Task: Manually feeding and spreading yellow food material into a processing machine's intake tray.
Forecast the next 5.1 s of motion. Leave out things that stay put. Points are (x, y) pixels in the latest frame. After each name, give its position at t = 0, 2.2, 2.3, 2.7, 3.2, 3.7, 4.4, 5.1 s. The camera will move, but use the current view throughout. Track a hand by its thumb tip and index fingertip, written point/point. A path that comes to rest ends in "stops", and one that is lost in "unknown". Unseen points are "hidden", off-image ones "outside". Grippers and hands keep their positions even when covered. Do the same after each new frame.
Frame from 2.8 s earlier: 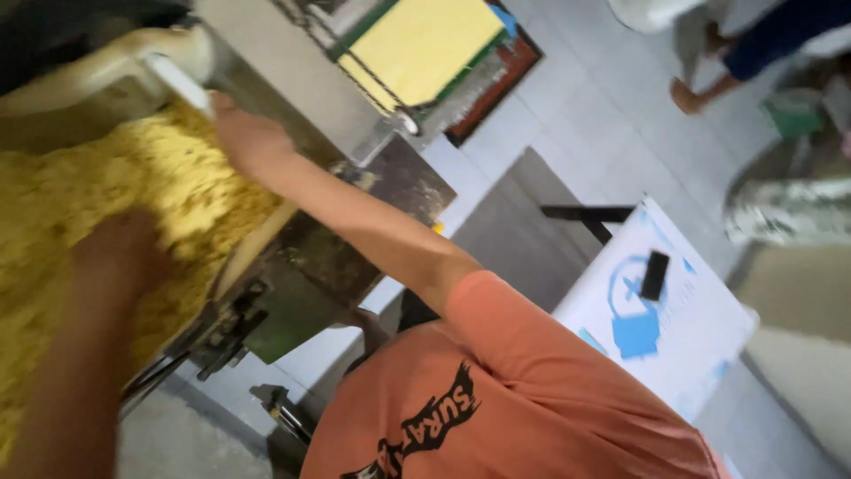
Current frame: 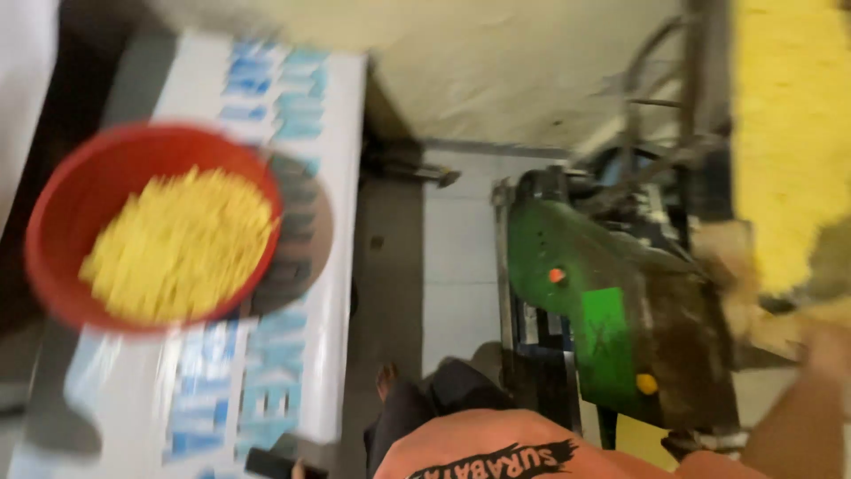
wooden pusher board with white handle: hidden outside outside outside outside outside (819, 299) (817, 299)
crumbly yellow dough: (794, 140) (794, 140) (794, 140) (752, 88) (738, 115) (710, 138) (712, 128) (694, 130)
left hand: (309, 432)/(311, 453) (438, 17)/(426, 12) outside (836, 62)/outside outside (800, 238)/(779, 210) (738, 172)/(787, 185) (732, 218)/(789, 215)

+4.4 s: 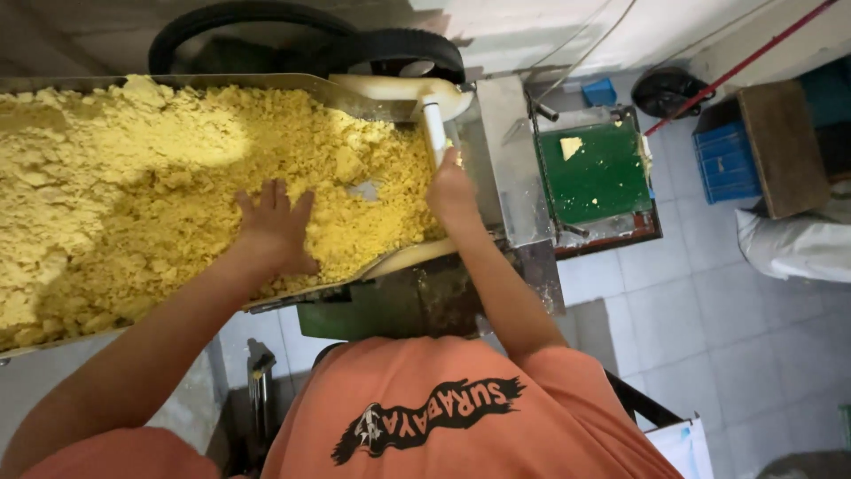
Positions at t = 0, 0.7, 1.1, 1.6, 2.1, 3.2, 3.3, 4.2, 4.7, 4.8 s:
wooden pusher board with white handle: (435, 153) (436, 157) (448, 155) (439, 155) (454, 162) (431, 156) (435, 155) (440, 153) (419, 152) (423, 153)
crumbly yellow dough: (206, 200) (200, 199) (203, 195) (195, 200) (202, 195) (207, 193) (205, 192) (220, 206) stops
left hand: (315, 273)/(309, 196) (356, 237)/(333, 162) (381, 216)/(391, 173) (251, 173)/(247, 166) (206, 142)/(146, 96) (346, 183)/(332, 163) (353, 179)/(339, 165) (327, 250)/(339, 177) (374, 233)/(371, 164) (379, 226)/(377, 171)
right hand: (436, 186)/(449, 158) (432, 183)/(456, 145) (447, 173)/(464, 147) (437, 181)/(456, 151) (454, 175)/(468, 142) (427, 183)/(447, 154) (434, 176)/(453, 153) (438, 177)/(453, 150) (419, 188)/(432, 162) (427, 185)/(437, 159)

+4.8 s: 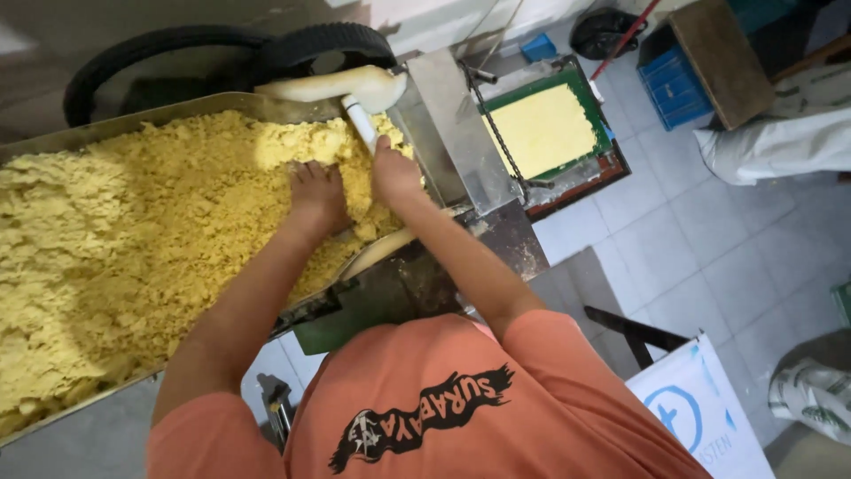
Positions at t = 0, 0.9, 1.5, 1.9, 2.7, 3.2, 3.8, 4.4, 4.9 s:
wooden pusher board with white handle: (371, 140) (360, 137) (382, 138) (408, 125) (409, 133) (387, 136) (381, 141) (388, 135) (404, 138)
crumbly yellow dough: (186, 246) (178, 249) (159, 254) (160, 251) (154, 254) (173, 251) (183, 247) (173, 255) (167, 255)
left hand: (349, 223)/(333, 170) (278, 289)/(246, 211) (338, 230)/(315, 177) (346, 240)/(359, 224) (108, 242)/(11, 234) (178, 225)/(107, 213) (301, 194)/(254, 177) (352, 228)/(345, 204) (292, 287)/(255, 212)
right hand: (384, 170)/(387, 142) (370, 177)/(377, 149) (391, 175)/(400, 134) (408, 148)/(420, 118) (418, 144)/(421, 108) (396, 161)/(403, 123) (391, 173)/(399, 140) (392, 167)/(404, 134) (402, 155)/(416, 129)

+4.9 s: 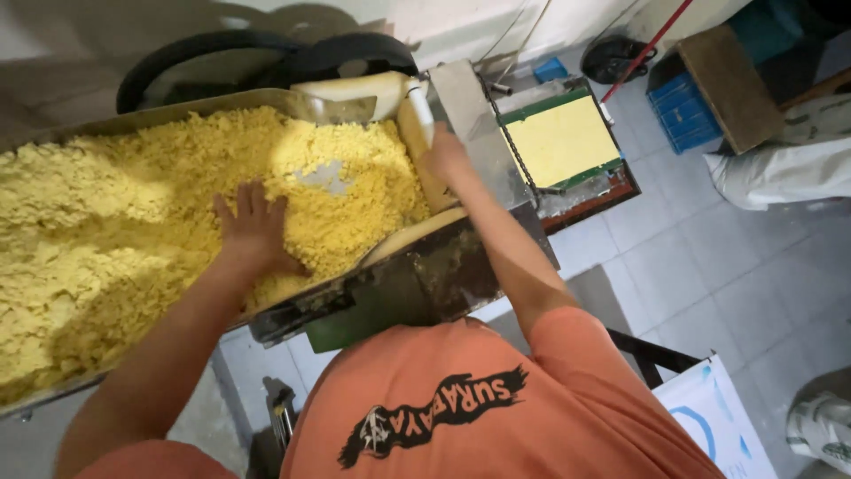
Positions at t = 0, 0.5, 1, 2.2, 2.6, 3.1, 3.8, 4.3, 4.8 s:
wooden pusher board with white handle: (424, 144) (403, 142) (408, 139) (421, 150) (409, 142) (426, 143) (405, 142) (398, 147) (431, 147)
crumbly yellow dough: (199, 239) (193, 237) (187, 243) (185, 237) (179, 245) (190, 243) (169, 243) stops
left hand: (311, 278)/(282, 206) (341, 235)/(321, 174) (381, 207)/(382, 190) (179, 280)/(194, 263) (281, 265)/(273, 182) (348, 220)/(347, 162) (336, 251)/(353, 236) (218, 194)/(142, 151) (260, 182)/(199, 159)
right hand: (421, 159)/(436, 136) (407, 177)/(417, 146) (413, 167)/(422, 139) (425, 161)/(434, 134) (415, 164)/(426, 138) (423, 159)/(439, 133) (416, 170)/(424, 145) (406, 181)/(414, 146) (428, 161)/(445, 131)

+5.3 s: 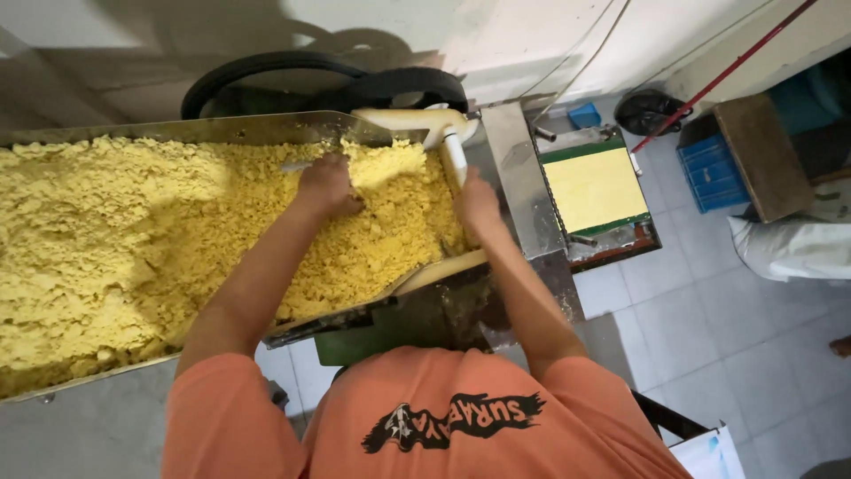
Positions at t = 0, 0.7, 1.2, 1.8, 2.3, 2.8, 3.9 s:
wooden pusher board with white handle: (457, 180) (442, 180) (473, 169) (460, 184) (446, 184) (466, 184) (449, 177)
crumbly yellow dough: (219, 246) (206, 240) (200, 242) (151, 252) (125, 254) (147, 249) (135, 259)
left hand: (360, 209)/(343, 165) (298, 311)/(278, 237) (346, 261)/(353, 199) (359, 237)/(376, 233) (164, 250)/(76, 202) (340, 223)/(303, 183) (109, 279)/(15, 244)
right hand: (458, 199)/(472, 177) (442, 206)/(455, 176) (472, 180)/(489, 153) (456, 196)/(468, 172) (444, 198)/(458, 169) (461, 192)/(478, 167) (447, 199)/(463, 168)

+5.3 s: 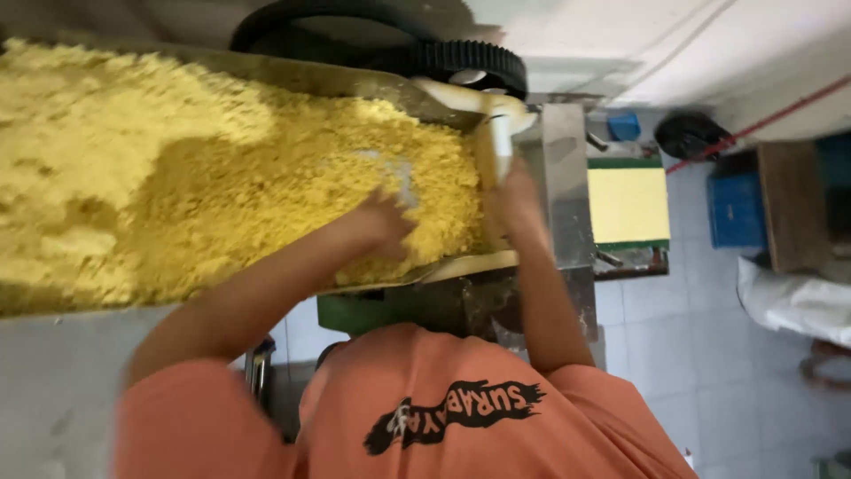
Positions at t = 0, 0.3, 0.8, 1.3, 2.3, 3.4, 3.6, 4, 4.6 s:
wooden pusher board with white handle: (495, 170) (487, 162) (499, 164) (522, 156) (501, 169) (522, 170) (535, 167) (505, 163) (512, 167)
crumbly yellow dough: (233, 180) (258, 184) (272, 190) (282, 183) (268, 193) (301, 187) (306, 185) (301, 180) (289, 184)
left hand: (407, 258)/(414, 224) (353, 276)/(367, 198) (416, 238)/(428, 175) (435, 186)/(452, 152) (173, 141)/(112, 94) (398, 196)/(388, 132) (415, 212)/(423, 161) (381, 271)/(405, 244) (394, 243)/(406, 170)
right hand: (494, 195)/(510, 173) (486, 200)/(503, 169) (491, 200)/(512, 172) (516, 189)/(536, 166) (504, 197)/(515, 171) (513, 191)/(536, 171) (524, 186)/(550, 161) (496, 200)/(509, 177) (505, 209)/(519, 183)

